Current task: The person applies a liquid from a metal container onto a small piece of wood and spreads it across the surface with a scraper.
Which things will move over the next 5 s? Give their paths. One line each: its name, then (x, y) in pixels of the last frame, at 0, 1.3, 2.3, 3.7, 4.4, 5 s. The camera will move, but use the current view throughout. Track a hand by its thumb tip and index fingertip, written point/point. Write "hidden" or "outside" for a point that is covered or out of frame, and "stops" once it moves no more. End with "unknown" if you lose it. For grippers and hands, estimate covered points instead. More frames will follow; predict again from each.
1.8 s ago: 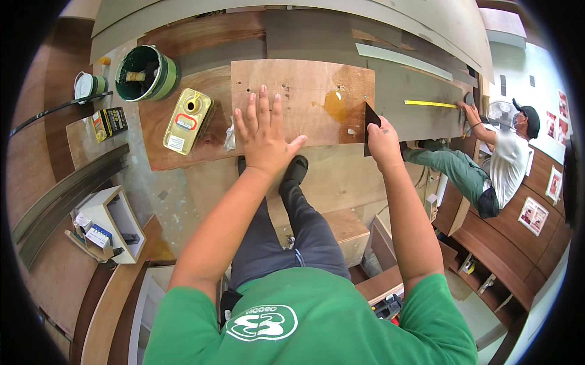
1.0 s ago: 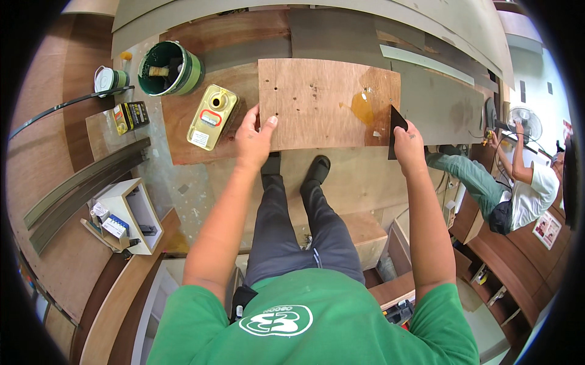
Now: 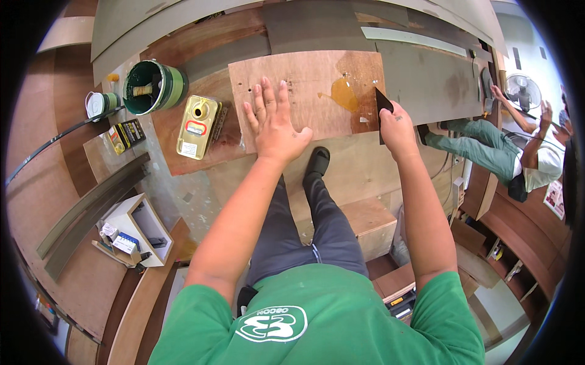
dark blue flat scraper: (383, 109) (363, 100) (370, 82) (344, 49) (356, 75) (338, 129)
left hand: (304, 129)/(280, 81) (257, 104)/(218, 90) (261, 106)/(227, 89) stops
right hand: (386, 110)/(382, 108) (366, 103)/(362, 97) (378, 68)/(375, 71) (351, 59)/(345, 44) (367, 83)/(360, 71) (364, 144)/(346, 125)

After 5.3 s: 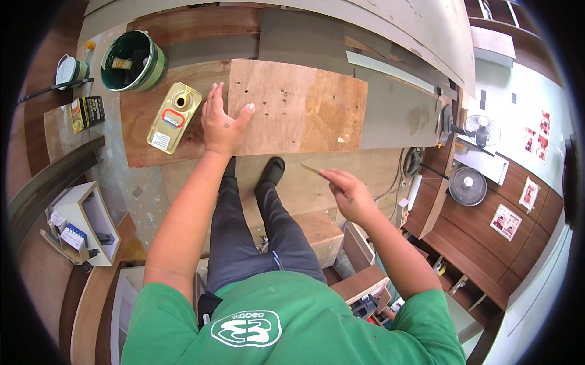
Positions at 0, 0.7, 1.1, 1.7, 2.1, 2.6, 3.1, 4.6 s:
dark blue flat scraper: (316, 172) (322, 112) (332, 122) (340, 95) (322, 78) (298, 57) (310, 83) (303, 83)
right hand: (335, 187)/(325, 172) (334, 131)/(330, 113) (339, 113)/(335, 115) (346, 84)/(342, 85) (326, 62)/(321, 65) (303, 66)/(302, 58) (325, 100)/(319, 83) (305, 115)/(304, 89)

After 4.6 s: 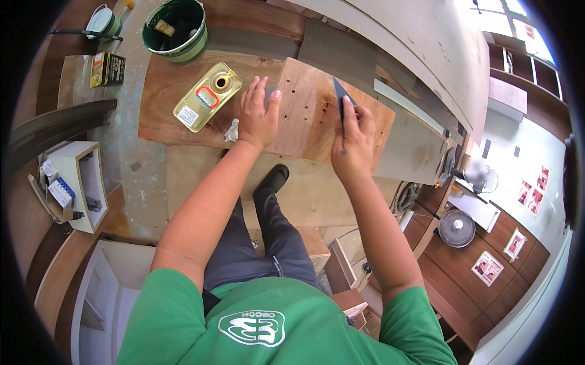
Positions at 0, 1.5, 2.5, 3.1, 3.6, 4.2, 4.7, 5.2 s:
dark blue flat scraper: (343, 99) (291, 64) (325, 122) (320, 92) (294, 63) (336, 101) (341, 125) (303, 97)
left hand: (275, 94)/(263, 79) (270, 93)/(264, 78) (266, 92)/(261, 79) (266, 92)/(260, 79) (269, 93)/(263, 78) (267, 91)/(262, 79) (261, 91)/(260, 80) (257, 92)/(258, 79)
right hand: (338, 128)/(343, 104) (295, 59)/(295, 63) (332, 139)/(333, 122) (326, 83)/(326, 93) (294, 53)/(298, 57) (337, 121)/(339, 102) (338, 142)/(341, 125) (297, 112)/(302, 110)

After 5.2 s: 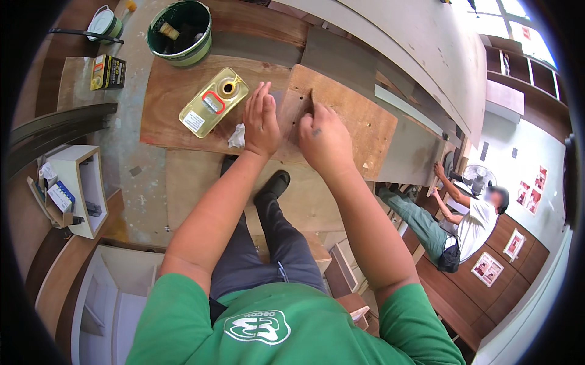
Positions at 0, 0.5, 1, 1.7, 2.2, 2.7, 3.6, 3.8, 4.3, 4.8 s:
dark blue flat scraper: (314, 103) (297, 117) (279, 143) (377, 131) (297, 151) (382, 179) (272, 137) (262, 143) (316, 116) (246, 148)
left hand: (267, 97)/(267, 85) (219, 167)/(222, 151) (219, 187)/(217, 177) (189, 200)/(187, 196) (196, 196)/(193, 191) (176, 203)/(174, 200) (182, 199)/(180, 197) (184, 197)/(182, 195) (194, 198)/(189, 191) (199, 192)/(194, 183)
right hand: (308, 118)/(312, 117) (295, 139)/(300, 120) (295, 168)/(297, 139) (376, 143)/(376, 135) (304, 177)/(308, 156) (384, 183)/(383, 179) (267, 164)/(277, 152) (272, 150)/(272, 152) (309, 140)/(322, 122) (254, 184)/(263, 150)

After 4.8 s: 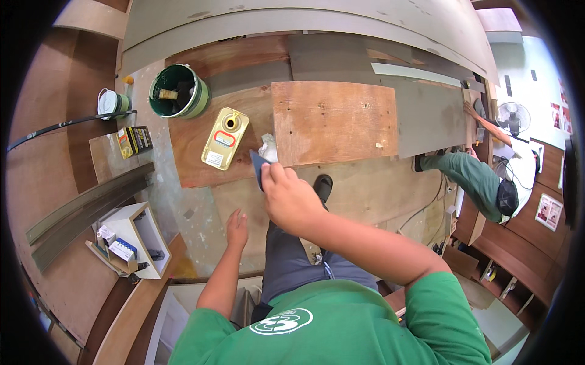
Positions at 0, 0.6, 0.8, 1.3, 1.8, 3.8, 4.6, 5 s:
dark blue flat scraper: (259, 167) (322, 138) (273, 152) (403, 118) (375, 96) (406, 239) (406, 245) (405, 235)
gold rectangular metal can: (225, 138) (225, 138) (225, 138) (225, 138) (225, 138) (230, 169) (287, 162) (290, 164)
left hand: (245, 215)/(239, 208) (238, 225)/(232, 220) (241, 219)/(235, 215) unknown
right hand: (275, 194)/(274, 164) (317, 164)/(327, 145) (274, 177)/(277, 162) (410, 114)/(404, 116) (373, 103)/(377, 103) (409, 241)/(405, 240) (409, 244)/(406, 244) (408, 235)/(404, 234)

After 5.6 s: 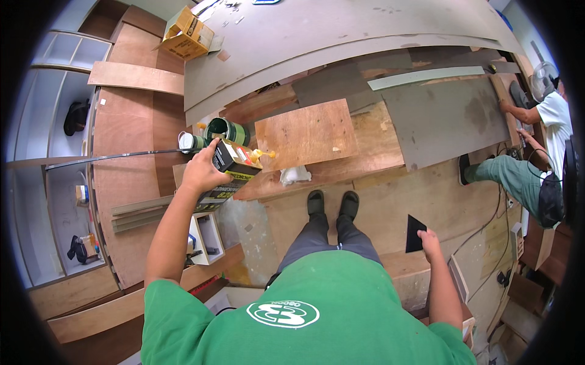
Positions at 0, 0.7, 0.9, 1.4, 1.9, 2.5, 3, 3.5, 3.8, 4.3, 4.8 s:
dark blue flat scraper: (415, 234) (300, 156) (285, 146) (300, 134) (302, 166) (291, 157) (288, 155) (300, 142) (305, 145) (282, 165) (267, 183)
gold rectangular metal can: (233, 164) (231, 166) (234, 166) (227, 168) (226, 160) (235, 170) (233, 177) stops
left hand: (228, 178)/(216, 138) (222, 193)/(204, 158) (222, 191)/(205, 154) (216, 185)/(207, 157) (231, 176)/(216, 165) (245, 184)/(227, 178) (234, 189)/(219, 181) (221, 165)/(226, 166) (220, 165)/(227, 169) stops
right hand: (419, 234)/(415, 234) (309, 145)/(303, 142) (291, 134)/(285, 132) (306, 129)/(304, 125) (306, 162)/(308, 158) (297, 166)/(297, 154) (293, 166)/(293, 156) (304, 154)/(304, 144) (310, 155)/(310, 145) (288, 177)/(285, 165) (273, 194)/(271, 183)

